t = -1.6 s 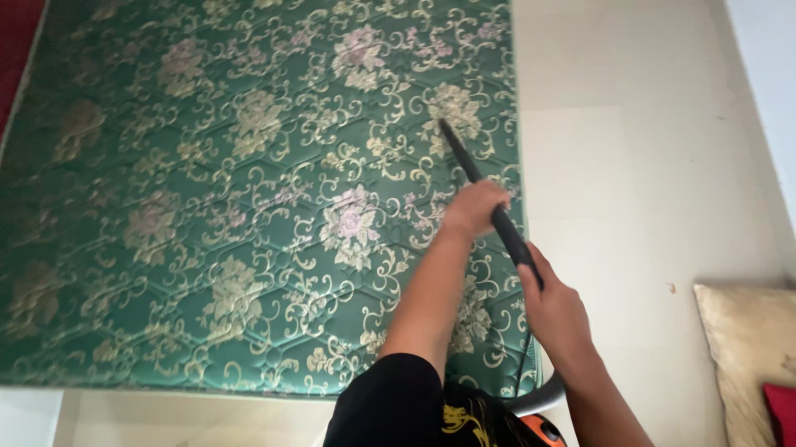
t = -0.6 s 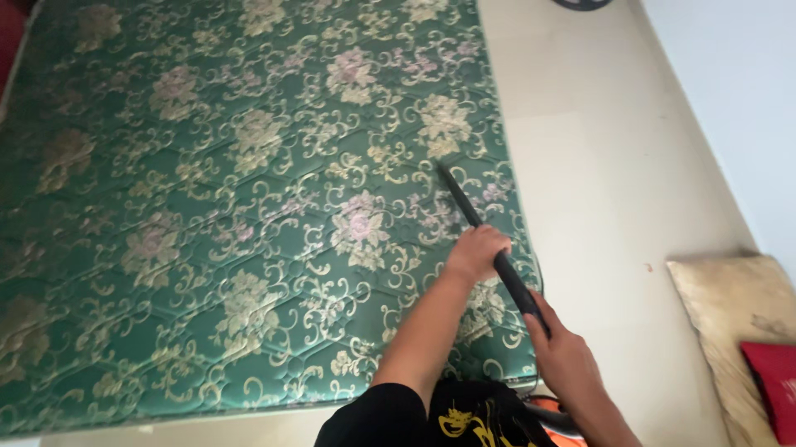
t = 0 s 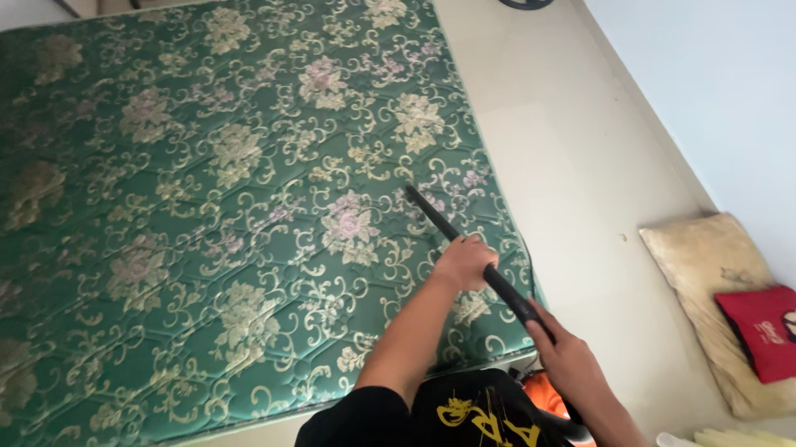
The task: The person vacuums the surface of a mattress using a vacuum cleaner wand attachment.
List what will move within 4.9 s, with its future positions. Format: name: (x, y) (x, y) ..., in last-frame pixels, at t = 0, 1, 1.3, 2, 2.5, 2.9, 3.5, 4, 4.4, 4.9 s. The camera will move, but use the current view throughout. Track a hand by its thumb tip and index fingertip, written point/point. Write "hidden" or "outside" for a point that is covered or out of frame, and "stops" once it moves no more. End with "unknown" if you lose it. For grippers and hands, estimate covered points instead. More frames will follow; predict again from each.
black vacuum wand with hose: (488, 271) (467, 328) (488, 341) (555, 398) (615, 417) (631, 439) outside outside outside outside
left hand: (488, 280)/(489, 274) (469, 333)/(473, 329) (495, 344)/(494, 337) (558, 400)/(555, 395) (618, 418)/(621, 406) (633, 441)/(634, 435) (584, 446)/(589, 439) outside outside outside
right hand: (531, 325)/(533, 300) (518, 396)/(523, 370) (542, 419)/(542, 385) outside/(619, 443) outside outside outside outside outside outside

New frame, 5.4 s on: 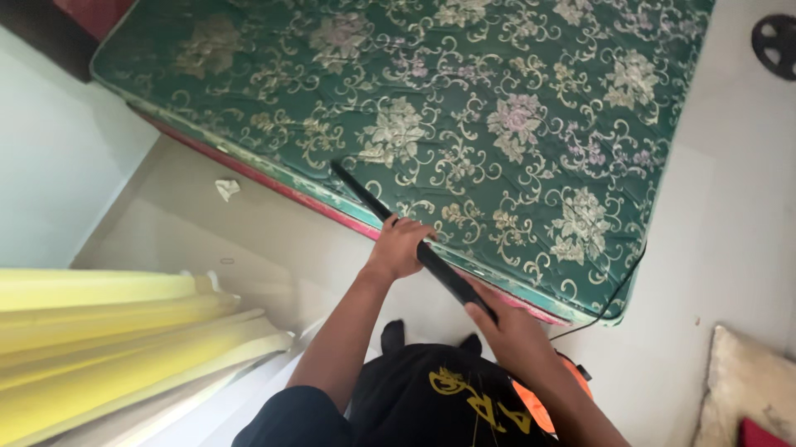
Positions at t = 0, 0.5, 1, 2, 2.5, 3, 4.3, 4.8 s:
black vacuum wand with hose: (422, 250) (410, 228) (413, 205) (383, 159) (427, 132) (399, 138) (377, 122) (375, 122)
left hand: (423, 257)/(432, 239) (415, 236)/(421, 220) (413, 219)/(422, 204) (389, 175)/(391, 153) (432, 144)/(437, 130) (401, 149)/(404, 133) (388, 137)/(390, 120) (382, 135)/(385, 126)
right hand: (469, 309)/(465, 273) (458, 276)/(460, 251) (469, 240)/(468, 219) (442, 175)/(437, 159) (474, 154)/(469, 137) (454, 153)/(448, 137) (416, 150)/(420, 131) (418, 144)/(421, 136)

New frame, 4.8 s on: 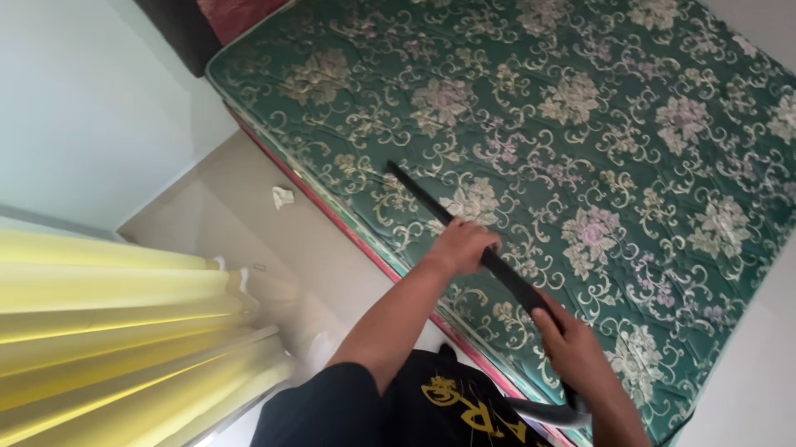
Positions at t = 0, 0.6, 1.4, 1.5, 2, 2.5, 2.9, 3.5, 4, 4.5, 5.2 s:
black vacuum wand with hose: (485, 255) (418, 239) (392, 224) (395, 218) (461, 183) (437, 167) (415, 157) (452, 139) (408, 138) (418, 103) (371, 103)
left hand: (483, 260)/(490, 253) (426, 246)/(433, 234) (395, 236)/(402, 220) (392, 229)/(401, 211) (465, 193)/(470, 179) (438, 181)/(444, 162) (418, 163)/(420, 151) (451, 159)/(459, 140) (413, 144)/(417, 133) (423, 115)/(430, 101) (385, 104)/(383, 99)
right hand: (533, 311)/(533, 293) (445, 302)/(458, 275) (443, 260)/(448, 248) (445, 258)/(452, 246) (501, 228)/(509, 214) (490, 190)/(490, 180) (466, 190)/(465, 172) (503, 158)/(502, 153) (458, 163)/(459, 147) (450, 134)/(458, 120) (406, 138)/(415, 122)

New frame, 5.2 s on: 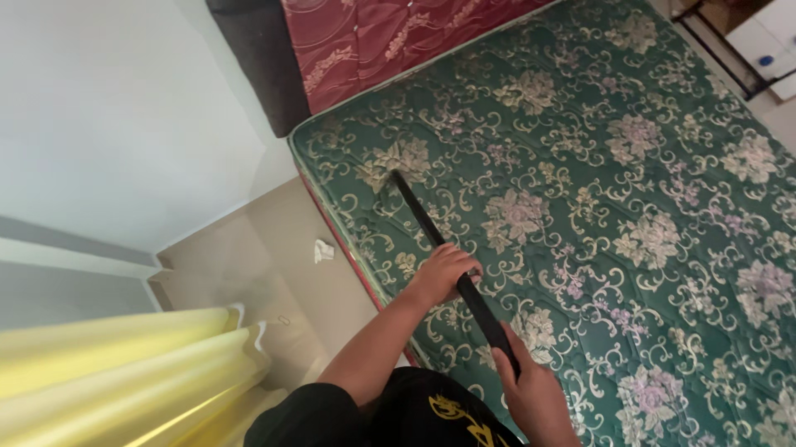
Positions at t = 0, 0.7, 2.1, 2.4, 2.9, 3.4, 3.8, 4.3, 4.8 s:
black vacuum wand with hose: (463, 282) (464, 269) (401, 218) (435, 205) (415, 189) (406, 183) (447, 192) (456, 209) (498, 240)
left hand: (475, 279)/(475, 275) (461, 275)/(469, 264) (414, 217)/(416, 211) (452, 210)/(450, 204) (414, 202)/(418, 193) (421, 183)/(415, 181) (461, 195)/(451, 189) (467, 210)/(457, 201) (507, 247)/(501, 238)
right hand: (497, 351)/(507, 324) (512, 323)/(513, 306) (437, 271)/(447, 244) (449, 260)/(466, 239) (464, 221)/(465, 213) (439, 227)/(450, 211) (466, 243)/(458, 275) (477, 261)/(469, 292) (506, 302)/(495, 328)

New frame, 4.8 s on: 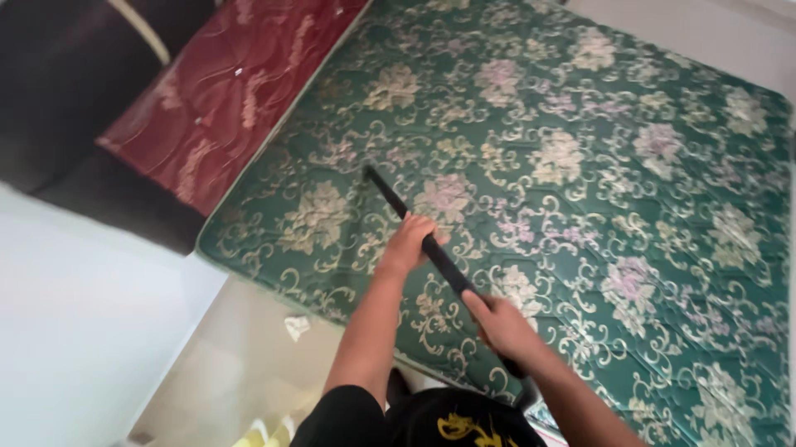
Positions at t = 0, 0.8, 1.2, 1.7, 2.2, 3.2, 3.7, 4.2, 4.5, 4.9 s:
black vacuum wand with hose: (429, 245) (485, 282) (541, 292) (547, 316) (591, 334) (581, 344) (661, 380) (594, 360) (623, 361) (646, 396)
left hand: (441, 243)/(432, 239) (484, 282)/(479, 278) (549, 288)/(541, 282) (534, 319)/(532, 312) (598, 331)/(584, 325) (587, 339)/(578, 336) (659, 381)/(657, 376) (587, 364)/(585, 356) (629, 363)/(619, 354) (643, 397)/(640, 389)
right hand: (466, 295)/(472, 321) (548, 329)/(552, 366) (573, 354)/(569, 374) (619, 368)/(617, 404) (638, 401)/(629, 435) (628, 414)/(617, 426) outside (650, 427)/outside (663, 437)/outside outside

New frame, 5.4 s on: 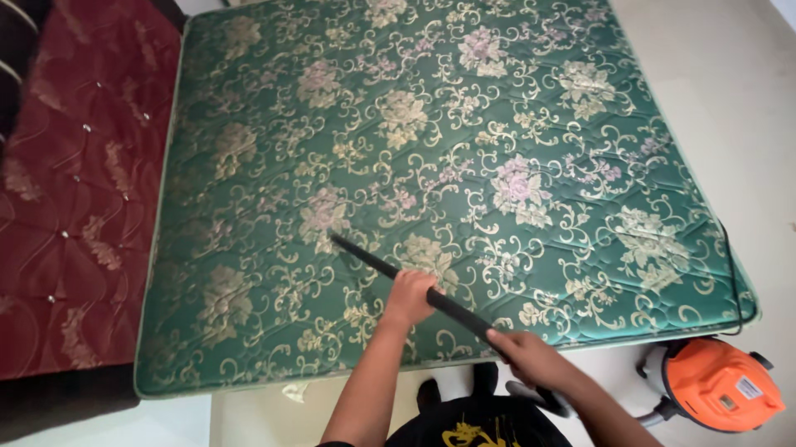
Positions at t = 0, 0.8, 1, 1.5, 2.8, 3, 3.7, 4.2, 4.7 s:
black vacuum wand with hose: (434, 298) (489, 292) (451, 300) (466, 298) (517, 334) (566, 347) (503, 343) (588, 332) (546, 335)
left hand: (440, 297)/(432, 294) (492, 295)/(487, 290) (457, 298)/(451, 294) (483, 294)/(469, 290) (535, 332)/(520, 326) (569, 342)/(562, 339) (513, 329)/(501, 332) (602, 329)/(588, 323) (542, 329)/(540, 328)
right hand: (490, 331)/(507, 362) (542, 347)/(550, 389) (504, 346)/(520, 381) (498, 361)/(511, 377) (555, 414)/(564, 433) (618, 424)/outside (564, 404)/(578, 417) (635, 412)/(641, 435) (611, 402)/(612, 432)

